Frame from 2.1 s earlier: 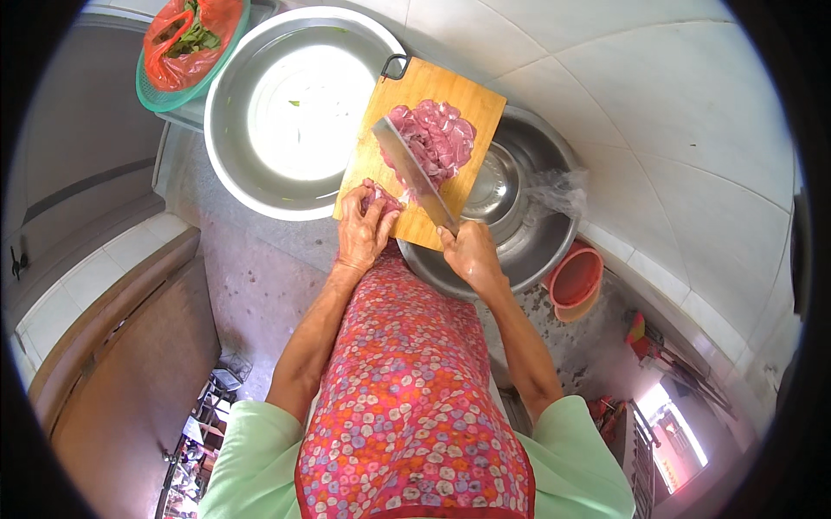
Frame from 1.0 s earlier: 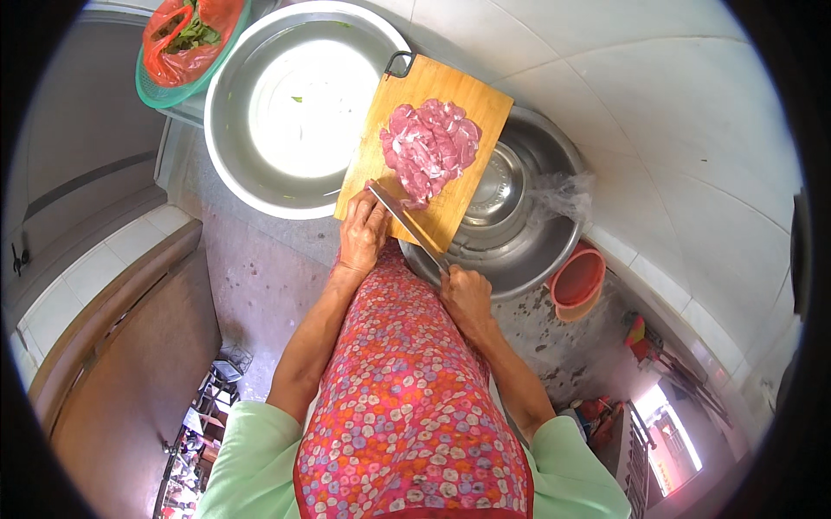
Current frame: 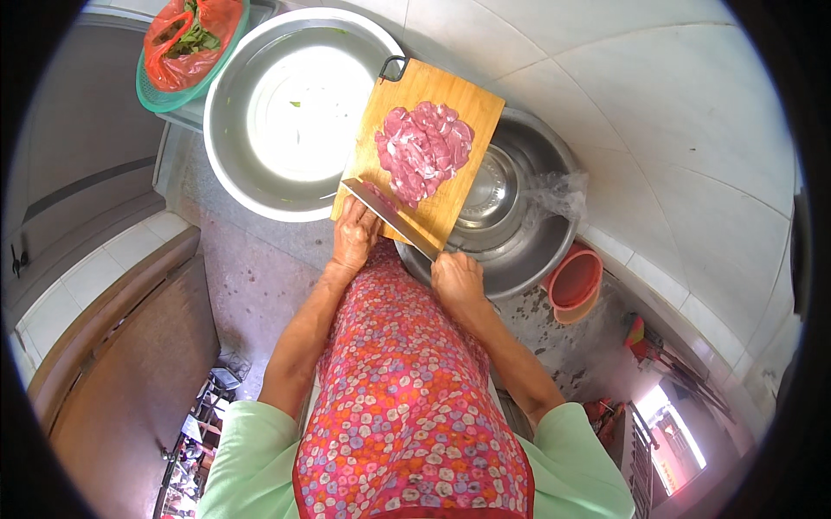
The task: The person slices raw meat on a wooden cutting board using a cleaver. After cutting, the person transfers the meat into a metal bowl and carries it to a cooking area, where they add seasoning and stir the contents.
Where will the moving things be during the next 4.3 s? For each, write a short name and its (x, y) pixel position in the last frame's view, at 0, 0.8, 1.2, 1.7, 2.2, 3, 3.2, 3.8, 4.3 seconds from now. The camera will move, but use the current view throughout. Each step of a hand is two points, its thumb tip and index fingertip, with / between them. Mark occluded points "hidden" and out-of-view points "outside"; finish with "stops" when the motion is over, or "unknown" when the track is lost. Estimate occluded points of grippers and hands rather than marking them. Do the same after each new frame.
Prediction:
steel cleaver: (384, 211) (357, 184) (361, 186) (413, 161) (385, 218) (407, 181) (404, 194) (384, 185) (394, 216)
right hand: (437, 265)/(441, 271) (409, 235)/(410, 240) (412, 236)/(413, 239) (444, 225)/(456, 238) (440, 270)/(446, 275) (434, 240)/(442, 250) (438, 251)/(446, 258) (418, 245)/(426, 247) (439, 272)/(448, 276)

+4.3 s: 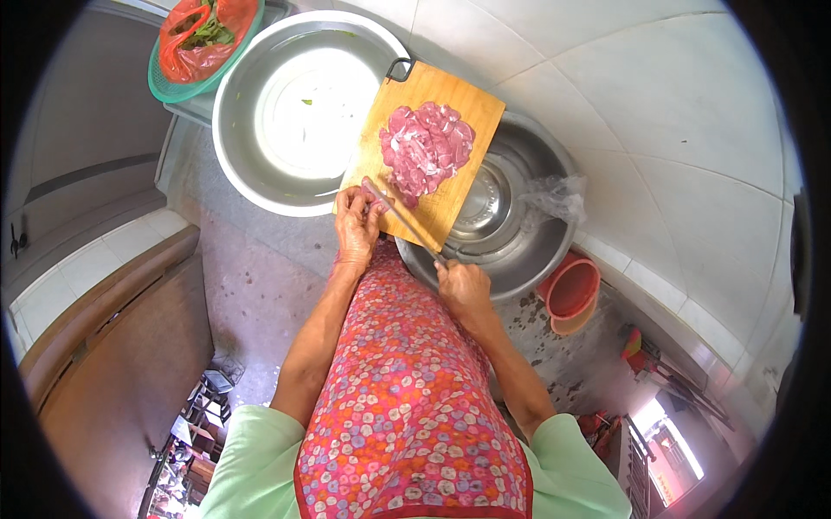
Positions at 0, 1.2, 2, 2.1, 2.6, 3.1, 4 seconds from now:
steel cleaver: (396, 214) (377, 212) (369, 200) (384, 217) (384, 214) (409, 172) (384, 221)
right hand: (439, 269)/(449, 275) (428, 265)/(429, 267) (415, 254)/(417, 258) (432, 275)/(434, 275) (425, 268)/(426, 269) (441, 236)/(450, 246) (438, 272)/(440, 274)

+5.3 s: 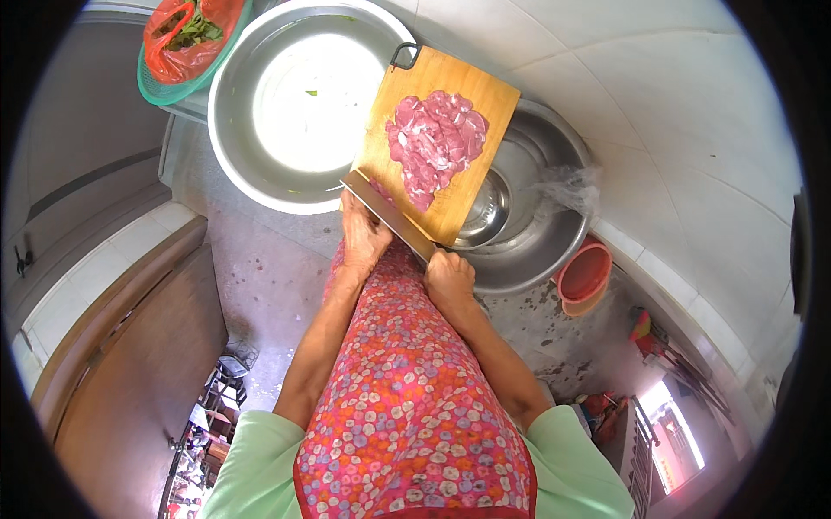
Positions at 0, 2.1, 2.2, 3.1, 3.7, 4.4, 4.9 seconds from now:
steel cleaver: (386, 211) (399, 211) (400, 211) (412, 171) (395, 207) (379, 177) (418, 119)
small chunk of raw meat: (379, 191) (381, 184) (381, 184) (387, 190) (381, 196) (391, 200) (394, 176)
left hand: (386, 211)/(373, 186) (384, 194)/(381, 190) (384, 194)/(380, 190) (386, 194)/(383, 191) (382, 202)/(381, 199) (387, 204)/(388, 203) (386, 179)/(388, 175)
right hand: (435, 263)/(436, 265) (438, 268)/(446, 274) (437, 268)/(445, 274) (438, 236)/(447, 250) (433, 261)/(442, 268) (406, 221)/(414, 221) (445, 179)/(456, 181)

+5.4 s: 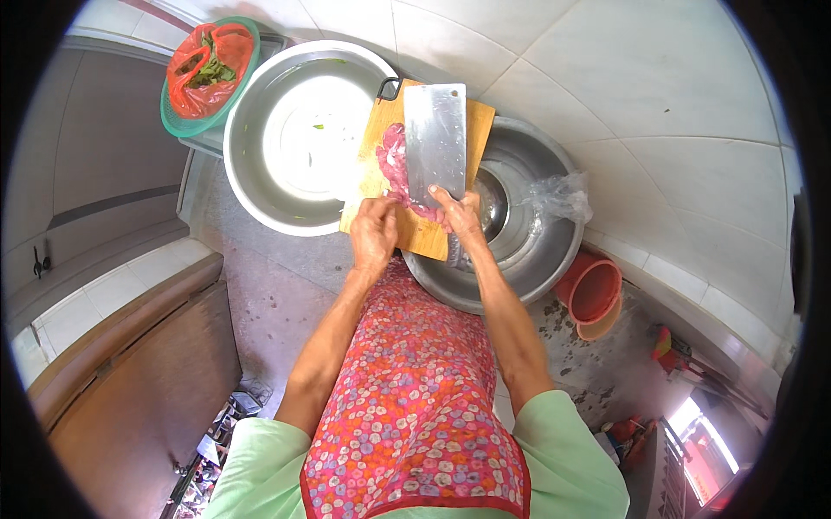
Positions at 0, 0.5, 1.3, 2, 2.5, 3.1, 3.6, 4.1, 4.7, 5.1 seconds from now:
steel cleaver: (435, 143) (446, 151) (411, 183) (435, 219) (444, 236) (539, 276) (531, 285) (595, 305) (481, 237) (417, 218)
small steel bowl: (479, 205) (479, 205) (479, 205) (479, 205) (479, 205) (468, 201) (491, 221) (530, 250) (255, 186) (258, 202)
left hand: (391, 214)/(396, 198) (400, 231)/(414, 197) (358, 220)/(359, 206) (388, 180)/(382, 178) (382, 180)/(371, 179) (453, 242)/(458, 257) (460, 258)/(456, 256) (485, 268)/(487, 267) (309, 188)/(311, 206) (301, 215)/(302, 230)
right hand: (432, 189)/(435, 200) (447, 188)/(432, 204) (463, 225)/(472, 208) (493, 250)/(496, 221) (496, 273)/(503, 250) (518, 321)/(515, 326) (516, 331)/(512, 336) (560, 346)/(547, 352) (507, 290)/(510, 290) (482, 248)/(491, 248)

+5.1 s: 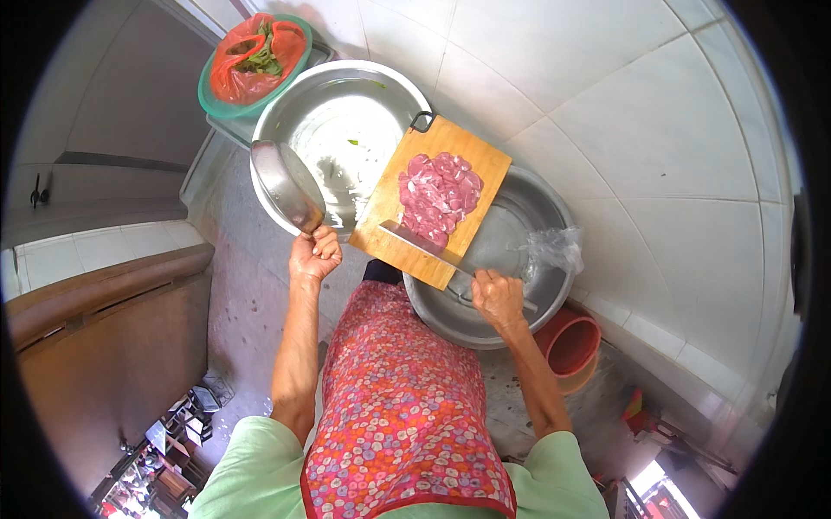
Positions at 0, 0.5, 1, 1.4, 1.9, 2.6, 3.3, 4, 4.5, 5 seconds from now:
steel cleaver: (419, 244) (423, 236) (422, 247) (448, 229) (481, 272) (438, 261) (442, 257) (417, 225) (506, 236) (480, 201)
small steel bowl: (287, 187) (295, 203) (295, 202) (328, 231) (335, 173) (391, 170) (337, 198) (395, 214) (335, 176) (395, 147)
pile of sliced raw meat: (439, 196) (439, 196) (439, 196) (439, 196) (439, 196) (452, 201) (438, 208) (404, 212) (351, 175) (410, 148)
left hand: (312, 218)/(310, 232) (306, 244)/(304, 254) (299, 248)/(298, 254) (300, 272)/(299, 275) (349, 217)/(352, 213) (404, 213)/(406, 206) (327, 244)/(332, 245) (369, 255)/(376, 255) (338, 220)/(343, 213) (395, 191)/(398, 185)
right hand: (475, 281)/(483, 283) (467, 280)/(476, 286) (467, 278)/(479, 285) (484, 270)/(492, 282) (482, 308)/(476, 320) (432, 285)/(432, 299) (456, 300)/(456, 315) (461, 305)/(465, 312) (499, 279)/(496, 292) (486, 241)/(484, 250)

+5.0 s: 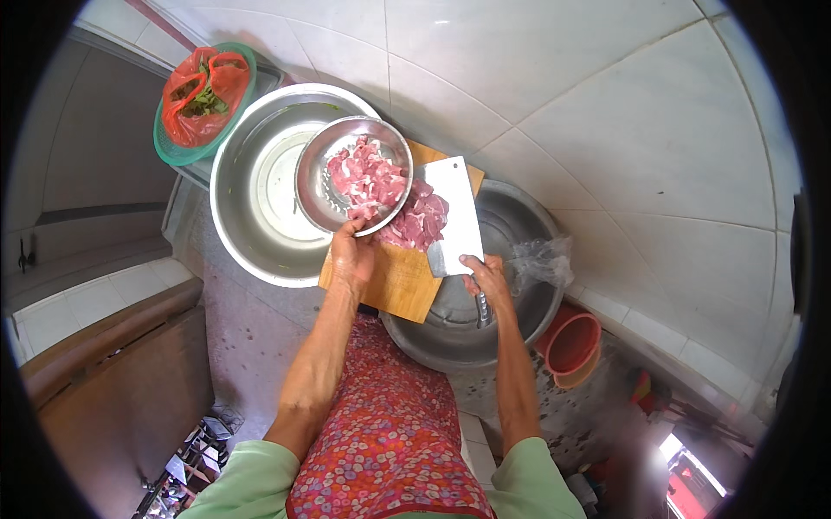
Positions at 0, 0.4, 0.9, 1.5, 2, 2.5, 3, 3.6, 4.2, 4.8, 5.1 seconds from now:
steel cleaver: (452, 218) (424, 252) (430, 260) (391, 231) (429, 227) (456, 264) (442, 213) (412, 276) (432, 266) (385, 247) (380, 262)
small steel bowl: (353, 175) (364, 191) (293, 213) (376, 228) (352, 227) (297, 229) (340, 233) (363, 206) (304, 233) (385, 241) (388, 241)
pile of sliced raw meat: (366, 178) (379, 195) (305, 216) (372, 241) (354, 234) (301, 230) (343, 234) (367, 210) (303, 235) (383, 216) (391, 218)
left hand: (360, 220)/(362, 213) (379, 230)/(381, 220) (304, 256)/(311, 249) (361, 277)/(362, 267) (340, 277)/(345, 271) (311, 275)/(315, 267) (355, 275)/(363, 268) (365, 251)/(371, 248) (313, 277)/(318, 271) (375, 293)/(380, 276) (376, 287)/(380, 275)
right hand: (462, 260)/(462, 269) (433, 285)/(434, 295) (444, 305)/(446, 315) (431, 317)/(434, 316) (446, 311)/(443, 326) (462, 306)/(457, 318) (467, 249)/(471, 263) (430, 301)/(433, 313) (455, 320)/(460, 337) (437, 314)/(448, 288) (427, 328)/(438, 299)

